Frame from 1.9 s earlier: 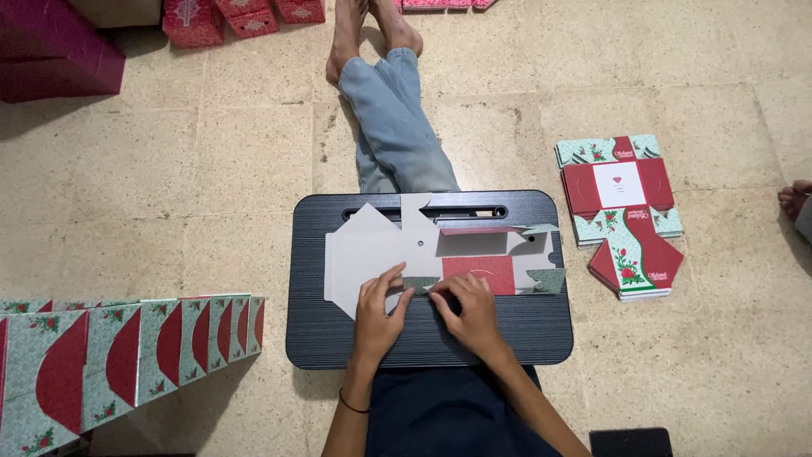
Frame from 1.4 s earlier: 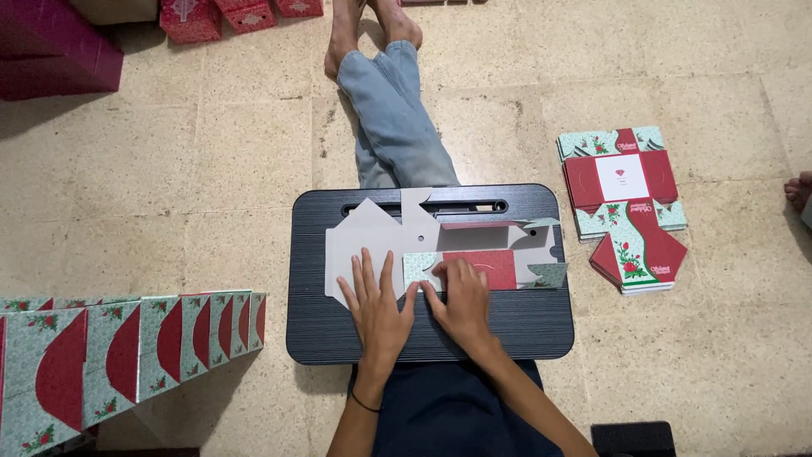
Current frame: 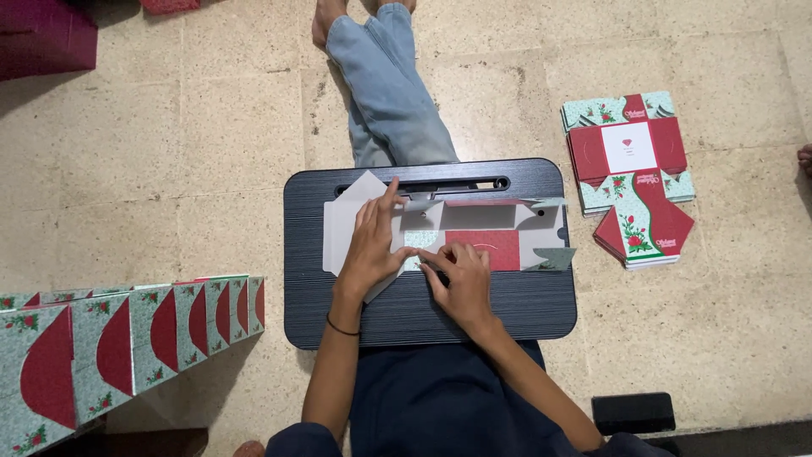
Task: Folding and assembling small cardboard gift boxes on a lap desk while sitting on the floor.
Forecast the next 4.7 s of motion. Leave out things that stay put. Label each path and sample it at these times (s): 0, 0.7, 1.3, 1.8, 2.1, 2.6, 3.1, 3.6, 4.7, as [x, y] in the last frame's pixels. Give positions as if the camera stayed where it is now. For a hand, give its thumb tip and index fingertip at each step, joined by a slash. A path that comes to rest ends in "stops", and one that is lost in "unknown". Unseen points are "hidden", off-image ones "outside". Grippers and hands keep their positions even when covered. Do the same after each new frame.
red and mint floral cardboard gift box: [444, 236] [445, 236] [446, 236] [451, 245] [454, 245] [460, 254] [465, 252] [473, 257] [476, 256]
left hand: [418, 251]/[396, 178] [421, 256]/[434, 206] [426, 252]/[439, 202] [434, 276]/[432, 235] [431, 270]/[431, 233] [402, 252]/[376, 203] [417, 281]/[397, 247] [418, 273]/[401, 237] [424, 259]/[416, 231]
right hand: [423, 266]/[420, 256] [431, 268]/[425, 254] [435, 278]/[431, 250] [446, 279]/[459, 259] [444, 279]/[436, 257] [441, 284]/[444, 273] [429, 280]/[414, 239] [420, 272]/[409, 239] [428, 265]/[416, 232]

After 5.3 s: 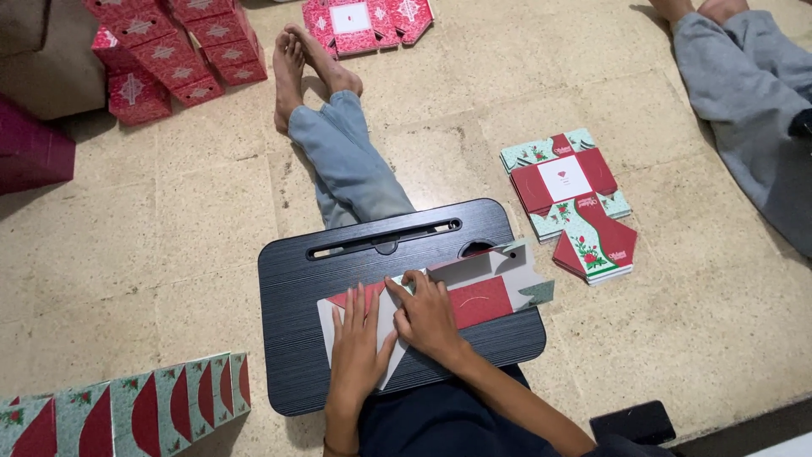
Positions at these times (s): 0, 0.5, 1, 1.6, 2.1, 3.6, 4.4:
left hand: [395, 330]/[377, 288] [385, 406]/[368, 320] [382, 401]/[376, 325] [380, 384]/[378, 336] [374, 383]/[382, 357] [376, 340]/[321, 293] [349, 353]/[319, 302]
right hand: [401, 310]/[387, 278] [402, 309]/[388, 277] [401, 307]/[382, 280] [402, 307]/[383, 280] [402, 309]/[383, 280] [395, 350]/[382, 283] [403, 348]/[375, 283]

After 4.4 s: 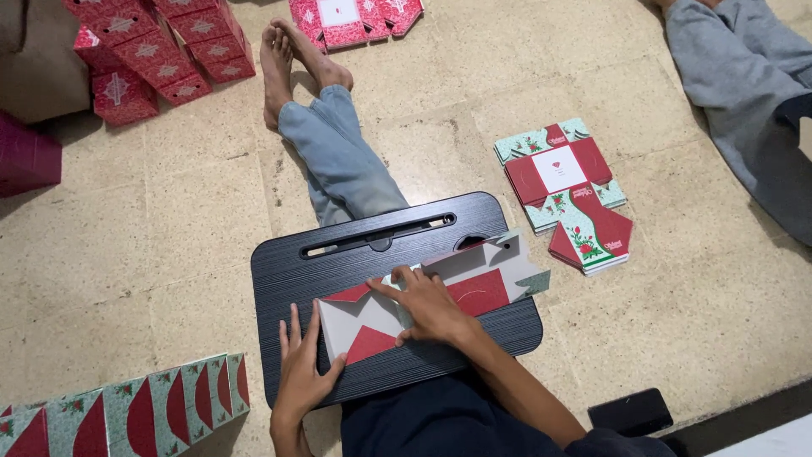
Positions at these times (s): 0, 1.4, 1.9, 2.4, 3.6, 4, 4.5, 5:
red and mint floral cardboard gift box: [435, 289] [435, 288] [435, 288] [418, 288] [372, 295] [365, 301] [365, 321] [361, 324]
left hand: [346, 352]/[314, 302] [380, 324]/[353, 287] [395, 321]/[360, 278] [380, 320]/[350, 278] [383, 317]/[384, 315] [380, 323]/[372, 325] [376, 342]/[381, 322] [374, 336]/[377, 330]
right hand: [399, 345]/[369, 281] [397, 340]/[371, 294] [396, 337]/[371, 291] [388, 338]/[366, 300] [457, 304]/[446, 304] [439, 302]/[435, 290] [455, 306]/[456, 299] [440, 309]/[440, 302]

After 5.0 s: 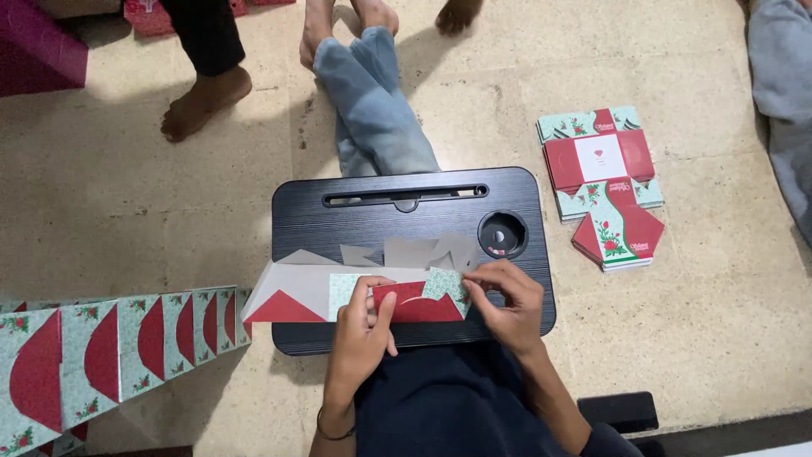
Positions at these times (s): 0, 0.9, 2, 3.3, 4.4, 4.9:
red and mint floral cardboard gift box: [381, 282] [385, 285] [385, 287] [399, 294] [400, 296] [403, 301]
left hand: [392, 296]/[395, 290] [399, 296]/[401, 290] [389, 295]/[394, 284] [395, 299]/[377, 268] [404, 302]/[402, 281] [434, 354]/[415, 285]
right hand: [464, 281]/[466, 274] [450, 291]/[450, 286] [450, 296]/[446, 289] [441, 295]/[435, 283] [439, 294]/[434, 287] [435, 297]/[429, 289]

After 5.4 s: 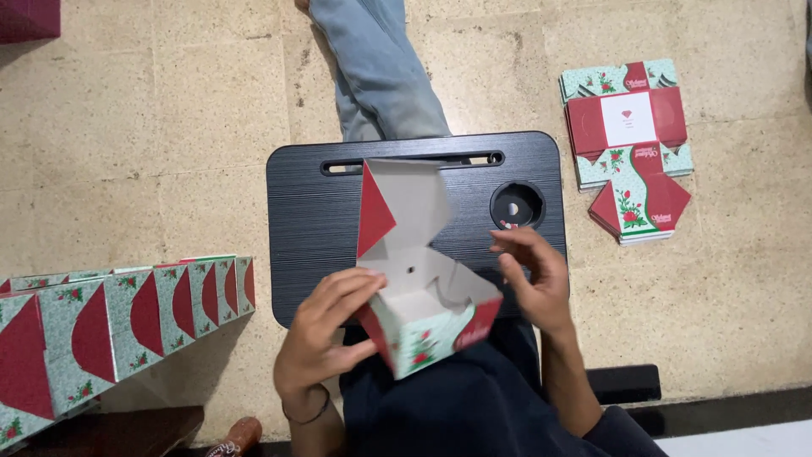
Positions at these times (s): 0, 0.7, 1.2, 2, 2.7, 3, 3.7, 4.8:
red and mint floral cardboard gift box: [421, 289] [421, 259] [427, 259] [441, 266] [431, 269] stops
left hand: [393, 333]/[381, 282] [388, 291]/[375, 231] [427, 325]/[425, 275] [410, 306]/[410, 304] [398, 296]/[399, 296] [396, 298]/[398, 299] [397, 290]/[410, 255] [414, 291]/[415, 241]
right hand: [502, 255]/[494, 236] [457, 306]/[451, 285] [445, 307]/[441, 303] [479, 279]/[473, 277] [484, 267]/[483, 268] [494, 265]/[489, 262] [465, 281]/[491, 266] [440, 277]/[436, 268]

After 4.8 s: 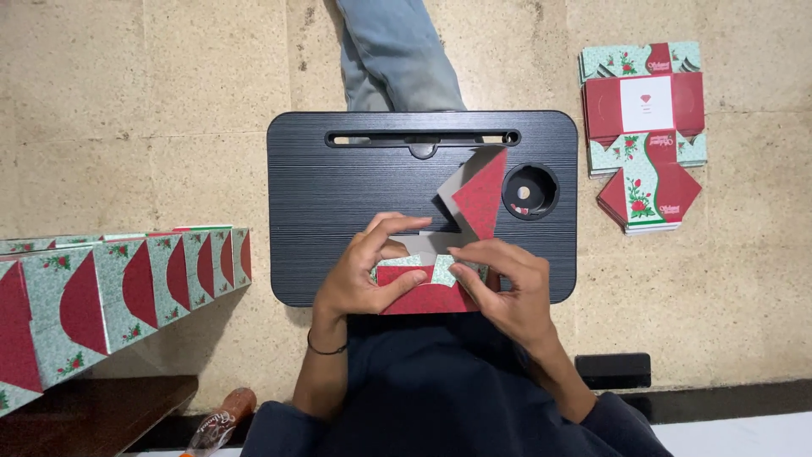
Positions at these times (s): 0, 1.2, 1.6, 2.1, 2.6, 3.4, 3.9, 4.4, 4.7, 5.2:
left hand: [425, 275]/[430, 223] [439, 284]/[444, 228] [414, 267]/[428, 232] [358, 226]/[374, 244] [415, 264]/[400, 238] [430, 268]/[416, 239] [431, 273]/[409, 243] [429, 271]/[406, 243] [421, 264]/[417, 245] [426, 275]/[424, 259]
right hand: [452, 262]/[449, 252] [447, 273]/[453, 267] [446, 278]/[449, 274] [466, 245]/[465, 243] [462, 247]/[460, 244] [455, 251]/[451, 252] [454, 259]/[450, 260] [455, 262]/[449, 263] stops

